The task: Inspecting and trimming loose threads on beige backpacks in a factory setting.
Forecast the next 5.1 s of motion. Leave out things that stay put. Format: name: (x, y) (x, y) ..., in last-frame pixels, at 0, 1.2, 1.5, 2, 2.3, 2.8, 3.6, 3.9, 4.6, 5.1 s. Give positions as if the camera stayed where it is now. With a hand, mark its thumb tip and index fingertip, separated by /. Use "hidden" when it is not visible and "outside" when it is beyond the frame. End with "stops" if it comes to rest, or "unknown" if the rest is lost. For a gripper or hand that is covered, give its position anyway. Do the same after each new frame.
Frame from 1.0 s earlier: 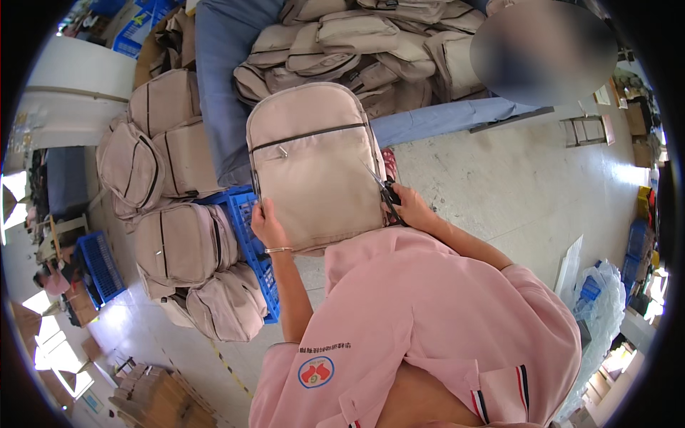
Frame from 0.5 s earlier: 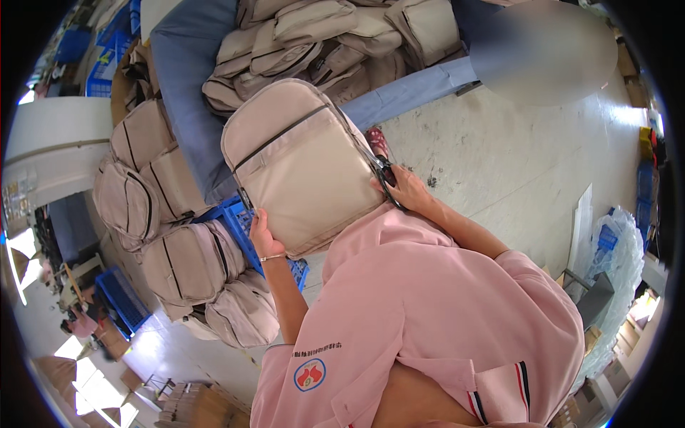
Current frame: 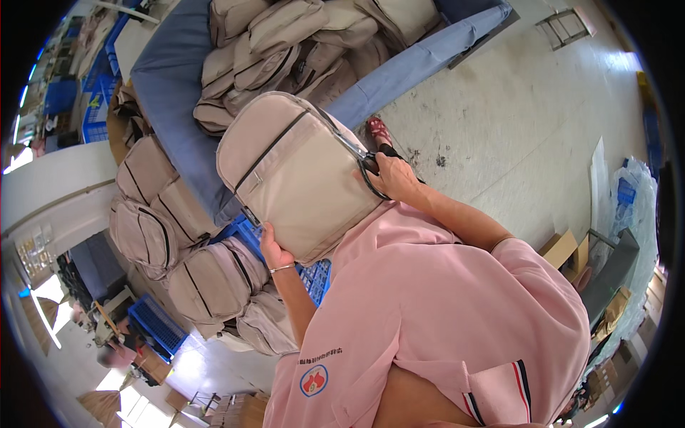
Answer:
beige backpack: (299, 177) (257, 186) (255, 177) (275, 163) (277, 159) (271, 161) (204, 159) (236, 169) (296, 139) (341, 111)
black-handled scissors: (366, 162) (372, 167) (365, 118) (328, 107) (327, 117) (314, 125) (347, 101) (312, 108) (363, 122) (417, 86)
left hand: (266, 221)/(272, 214) (222, 236)/(218, 237) (215, 187)/(215, 174) (268, 104)/(265, 102) (260, 104)/(257, 103) (255, 113)/(251, 112) (146, 192)/(144, 188) (270, 211)/(266, 211) (316, 177)/(310, 171) (284, 125)/(274, 125)
right hand: (357, 175)/(381, 170) (364, 181)/(380, 178) (348, 136)/(365, 123) (326, 130)/(340, 118) (326, 133)/(340, 124) (311, 142)/(335, 123) (332, 114)/(351, 115) (303, 126)/(319, 129) (356, 141)/(369, 129) (403, 103)/(414, 99)

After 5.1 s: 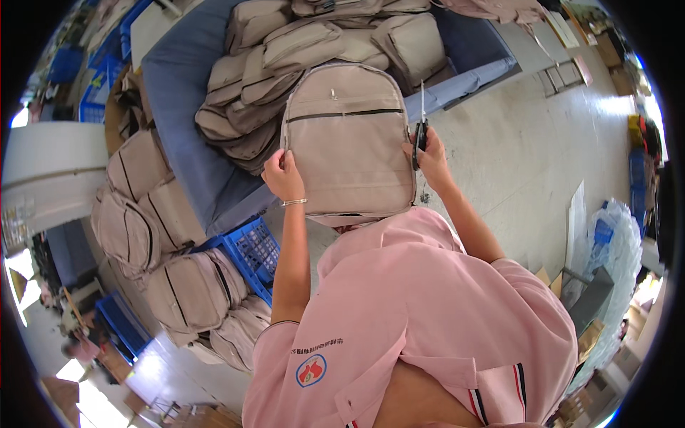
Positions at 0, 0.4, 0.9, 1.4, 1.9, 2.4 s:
beige backpack: (348, 144) (340, 155) (327, 167) stops
black-handled scissors: (421, 131) (418, 127) (404, 167) (398, 159) stops
left hand: (291, 149)/(280, 148) (275, 172)/(276, 171) (269, 195)/(270, 194) (274, 197)/(274, 196) (276, 199)/(277, 199) (278, 201)/(279, 201)
right hand: (405, 145)/(416, 141) (401, 134)/(407, 133) (396, 179)/(416, 172) (388, 170)/(411, 170) stops

